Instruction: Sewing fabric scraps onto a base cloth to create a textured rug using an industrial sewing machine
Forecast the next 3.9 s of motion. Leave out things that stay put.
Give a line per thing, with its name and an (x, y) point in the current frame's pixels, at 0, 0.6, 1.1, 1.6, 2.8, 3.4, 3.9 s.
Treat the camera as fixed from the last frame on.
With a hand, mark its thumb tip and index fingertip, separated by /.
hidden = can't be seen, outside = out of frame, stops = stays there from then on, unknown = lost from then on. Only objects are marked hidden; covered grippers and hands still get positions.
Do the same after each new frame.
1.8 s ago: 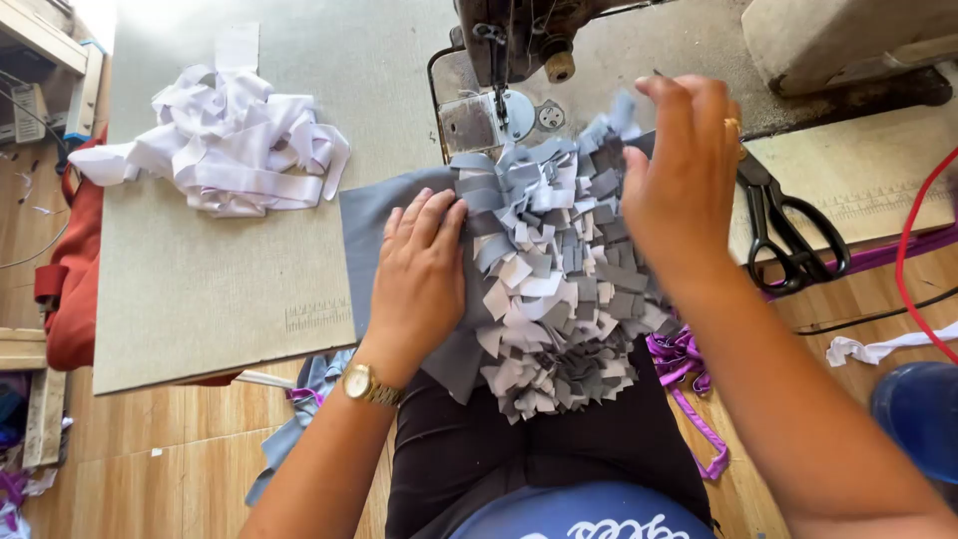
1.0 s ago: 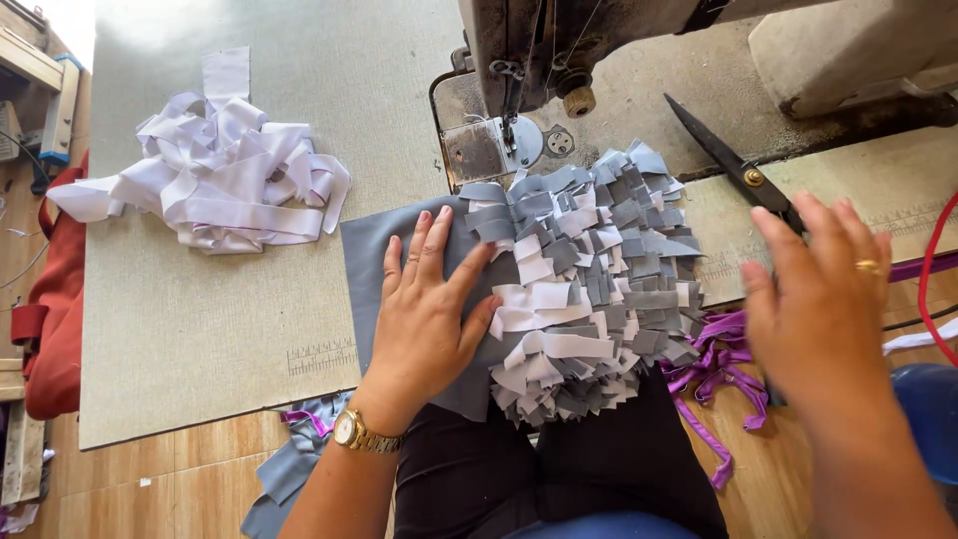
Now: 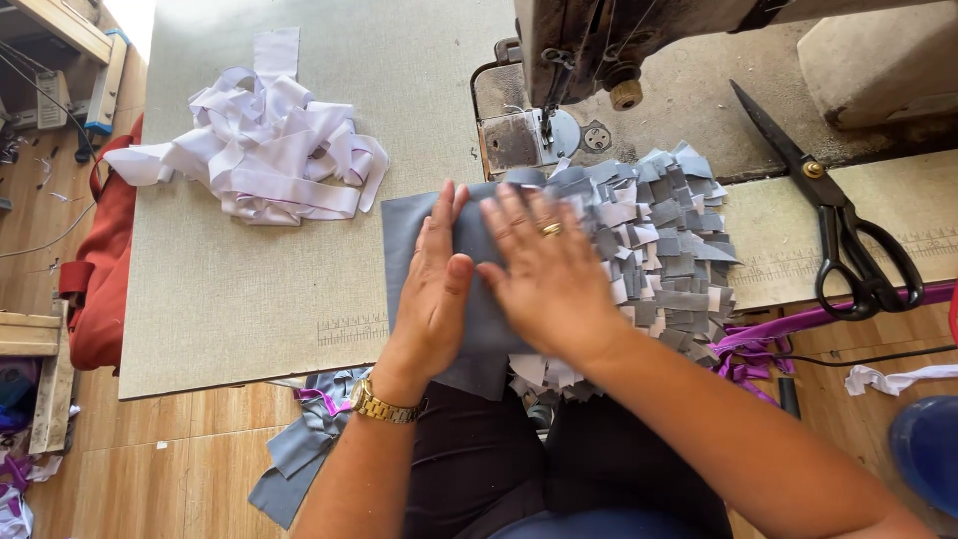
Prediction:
gray and white scrap rug on gray base cloth: (551, 277) (574, 277) (573, 276) (570, 260) (569, 239) (568, 240) (571, 251)
pile of white fabric strips: (272, 150) (272, 150) (272, 150) (272, 150) (272, 150) (256, 114) (302, 189)
left hand: (466, 259)/(449, 187) (530, 293)/(520, 222) (548, 282)/(548, 202) (565, 243)/(541, 167) (559, 207)/(532, 135) (326, 132)/(278, 109) (261, 292)/(150, 230)
right hand: (481, 270)/(487, 205) (575, 268)/(598, 198) (572, 268)/(563, 214) (569, 228)/(578, 165) (563, 199)/(566, 127) (617, 312)/(627, 221) (623, 302)/(638, 229)

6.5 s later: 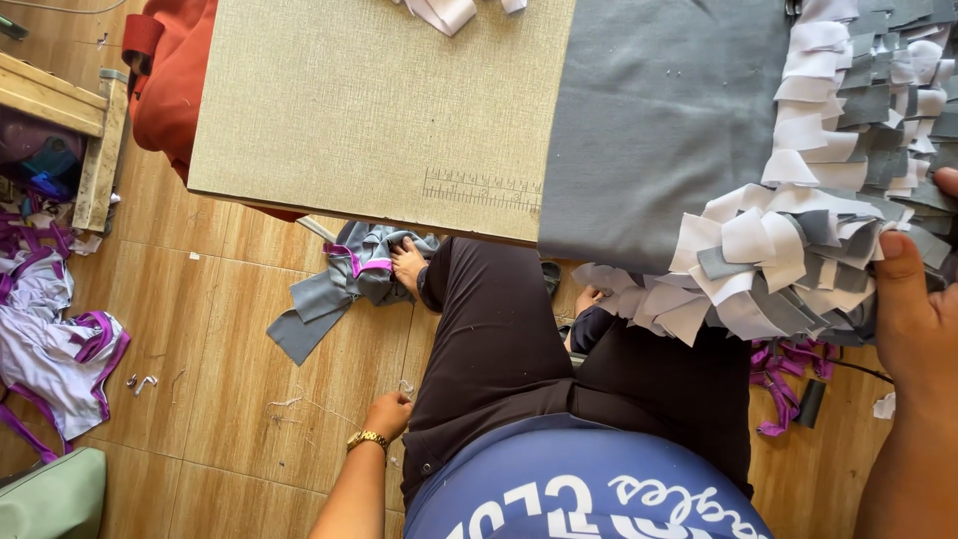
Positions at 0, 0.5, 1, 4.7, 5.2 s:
gray and white scrap rug on gray base cloth: hidden (761, 156) (766, 161) (793, 116) (793, 116)
pile of white fabric strips: (449, 12) (449, 12) (449, 12) (449, 12) outside
left hand: (415, 404)/(413, 405) (426, 385)/(424, 384) (384, 294)/(366, 287) (461, 266)/(465, 245) outside

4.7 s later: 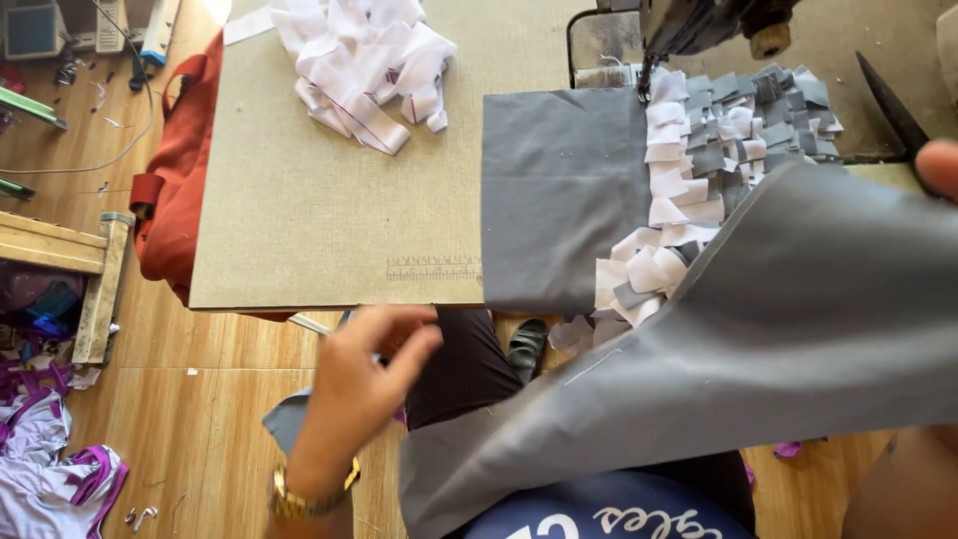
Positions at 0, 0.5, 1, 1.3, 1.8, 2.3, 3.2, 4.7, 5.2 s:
pile of white fabric strips: (362, 60) (388, 35) (355, 42) stops
large black tailor scissors: (906, 127) (906, 127) (906, 127) (906, 127) (906, 127) (935, 190) (523, 354) (481, 312) (467, 287)
loose piece of gray fabric: hidden hidden (710, 329) (489, 211) (435, 227) (397, 241) (383, 249) (385, 250) (389, 254)
left hand: (436, 338)/(436, 319) (392, 79)/(369, 34) (555, 408)/(624, 226) (353, 299)/(377, 314) (323, 272)/(369, 231) (295, 279)/(337, 244) (367, 309)/(334, 233) stops

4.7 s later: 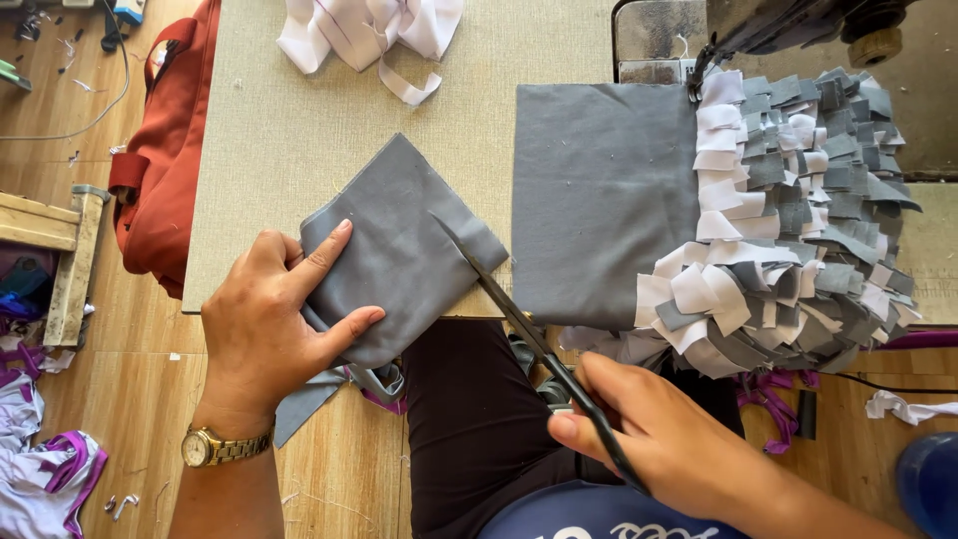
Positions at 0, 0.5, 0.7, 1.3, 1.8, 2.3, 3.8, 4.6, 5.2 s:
gray and white scrap rug on gray base cloth: (707, 222) (707, 222) (707, 222) (707, 222) (707, 222) (707, 222) (707, 222) (677, 255) (725, 316)
large black tailor scissors: (539, 344) (524, 316) (502, 300) (497, 278) (469, 243) (549, 285) outside stops
loose piece of gray fabric: (397, 247) (400, 252) (394, 255) (389, 258) (384, 263) (413, 359) (636, 411) (663, 450) hidden
left hand: (378, 314)/(341, 226) (379, 316)/(342, 229) (377, 315)/(341, 228) (376, 314)/(341, 229) (377, 312)/(343, 225) (378, 353)/(392, 337) (618, 302)/(591, 273) (636, 365)/(627, 375) (591, 489)/(589, 439)
right hand: (553, 415)/(606, 421) (533, 389)/(596, 401) (496, 370)/(575, 378) (464, 337)/(548, 354) (441, 308)/(509, 324) (552, 351)/(608, 360) (893, 299)/(914, 255) (719, 372)/(726, 344) (856, 456)/(826, 428)

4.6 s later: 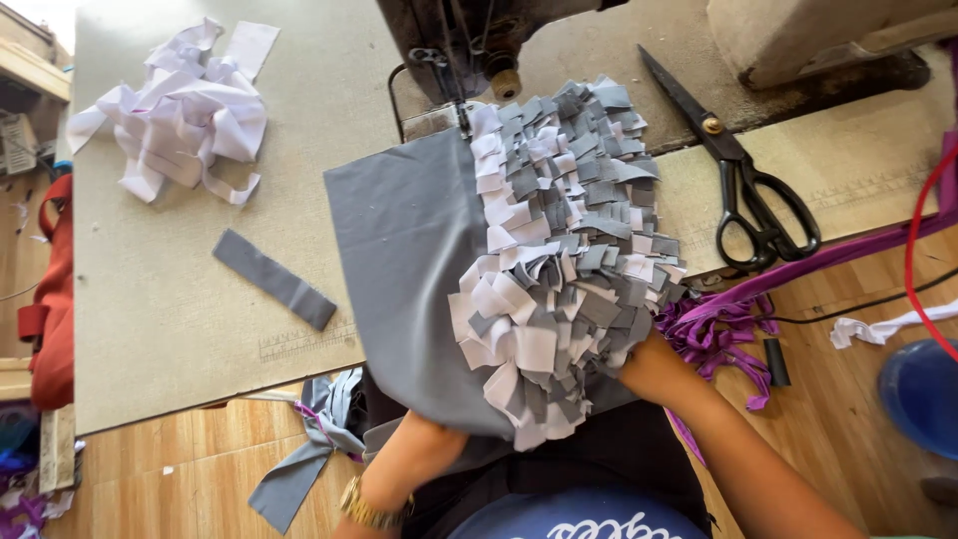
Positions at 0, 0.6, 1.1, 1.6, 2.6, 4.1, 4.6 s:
gray and white scrap rug on gray base cloth: (497, 266) (515, 314) (507, 273) (494, 253) (483, 240) (474, 234) (449, 225)
left hand: (447, 379)/(435, 391) (378, 505)/(408, 458) (409, 343)/(421, 332) (447, 250)/(438, 194) (474, 267)/(458, 273) (440, 271)/(431, 279) (344, 283)/(367, 218)
right hand: (606, 352)/(608, 324) (701, 401)/(679, 382) (667, 378)/(661, 340) (520, 339)/(513, 277) (721, 242)/(731, 217) (606, 304)/(582, 293) (460, 320)/(469, 223)

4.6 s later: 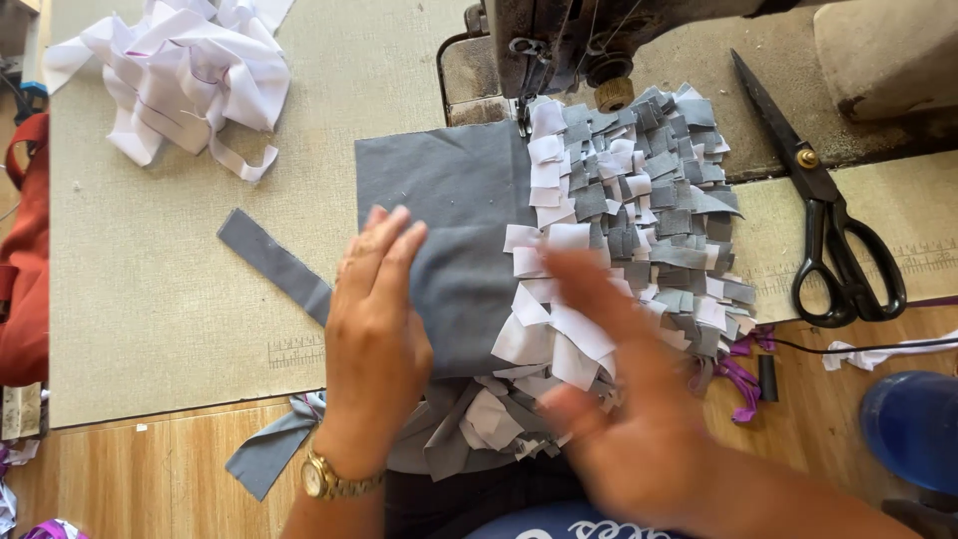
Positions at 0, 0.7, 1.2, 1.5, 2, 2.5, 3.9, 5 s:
gray and white scrap rug on gray base cloth: (542, 269) (556, 283) stops
narrow gray fabric strip: (281, 269) (281, 269) (281, 269) (281, 269) (289, 277) (460, 389) (480, 306) (495, 171)
left hand: (384, 300)/(420, 229) (433, 282)/(430, 222) (530, 263)/(507, 183) (609, 250)/(598, 169) (294, 272)/(250, 267) (466, 429)/(462, 381) (536, 310)/(527, 315) (489, 159)/(471, 168)
right hand: (553, 394)/(561, 266) (544, 324)/(569, 237) (568, 303)/(598, 210) (799, 285)/(815, 231) (798, 284)/(831, 261) (690, 384)/(683, 328) (623, 293)/(631, 279) (559, 206)/(559, 190)

